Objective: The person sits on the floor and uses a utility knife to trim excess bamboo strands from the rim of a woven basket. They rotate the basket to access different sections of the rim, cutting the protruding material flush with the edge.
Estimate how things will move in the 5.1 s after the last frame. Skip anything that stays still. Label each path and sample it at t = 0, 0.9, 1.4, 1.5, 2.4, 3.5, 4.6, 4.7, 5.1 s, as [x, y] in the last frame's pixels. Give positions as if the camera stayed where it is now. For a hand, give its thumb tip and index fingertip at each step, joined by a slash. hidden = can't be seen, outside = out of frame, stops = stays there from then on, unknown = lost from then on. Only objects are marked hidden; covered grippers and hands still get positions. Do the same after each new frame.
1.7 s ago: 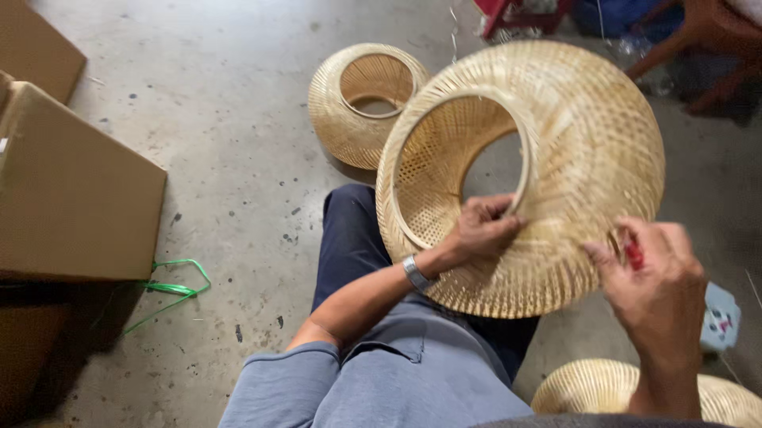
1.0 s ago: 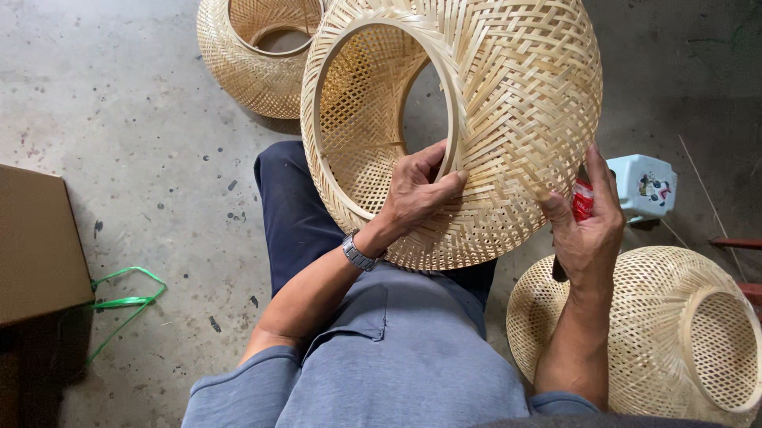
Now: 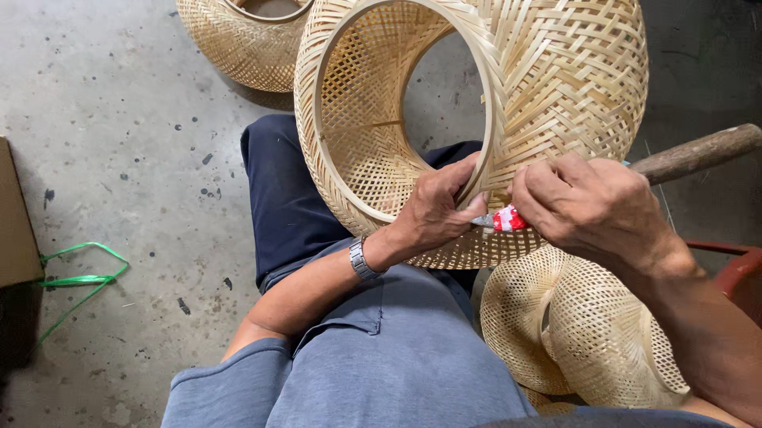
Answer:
large woven bamboo basket: [470, 111] [461, 113] [468, 117] [462, 119] [460, 127] [448, 114] [443, 113] stops
knife with red wrap and wooden handle: [613, 182] [668, 185] [622, 216] [610, 217] [553, 282] [515, 241] [522, 258] [523, 258] [592, 280]
left hand: [485, 194]/[499, 152] [468, 162]/[482, 166] [476, 127]/[491, 99] [483, 117]/[497, 90] [489, 178]/[479, 145] [492, 185]/[478, 145] [493, 181]/[478, 142] [493, 182]/[478, 142] [489, 176]/[473, 138]
right hand: [528, 182]/[531, 174] [606, 173]/[670, 131] [593, 194]/[624, 136] [587, 196]/[614, 144] [589, 248]/[571, 225] [489, 219]/[543, 175] [512, 222]/[532, 189] [515, 221]/[536, 188] [659, 218]/[692, 196]

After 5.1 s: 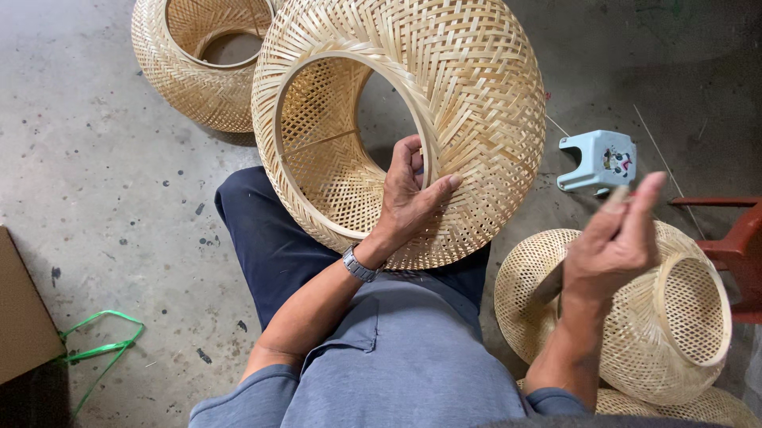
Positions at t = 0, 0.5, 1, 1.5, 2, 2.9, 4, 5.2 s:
knife with red wrap and wooden handle: [571, 262] [569, 213] [510, 231] [534, 245] [553, 203] [564, 128] [562, 117] [558, 137]
left hand: [454, 175]/[434, 140] [454, 179]/[435, 141] [452, 177]/[433, 139] [453, 177]/[435, 140] [443, 168]/[438, 153] [453, 183]/[440, 152] [445, 181]/[434, 156] [437, 183]/[430, 159]
right hand: [626, 191]/[654, 166] [553, 192]/[571, 165] [481, 217]/[503, 166] [489, 211]/[493, 177] [516, 195]/[534, 160] [493, 148]/[489, 131] [485, 147]/[476, 130] [480, 152]/[469, 128]

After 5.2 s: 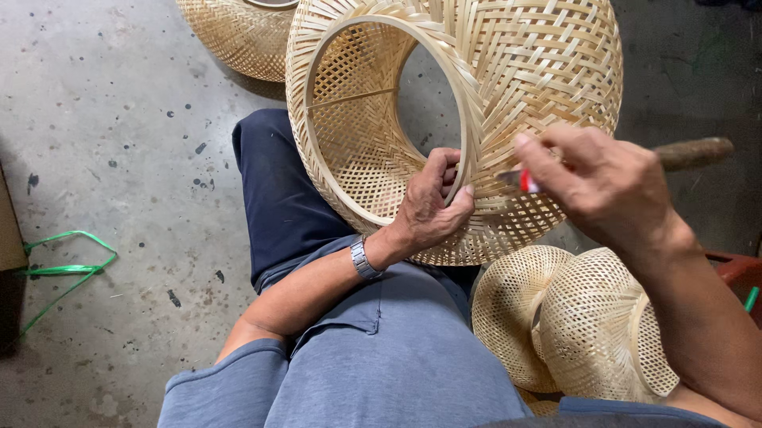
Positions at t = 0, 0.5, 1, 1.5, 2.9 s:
large woven bamboo basket: [454, 106] [454, 106] [453, 106] [451, 105] [440, 96]
knife with red wrap and wooden handle: [613, 164] [598, 216] [582, 203] [597, 212] [570, 216]
left hand: [470, 186]/[467, 160] [472, 184]/[466, 162] [472, 187]/[467, 162] [466, 177]/[466, 166] [500, 143]/[499, 73]
right hand: [527, 163]/[523, 137] [524, 220]/[518, 179] [494, 209]/[495, 173] [545, 178]/[565, 155] [560, 177]/[591, 151]

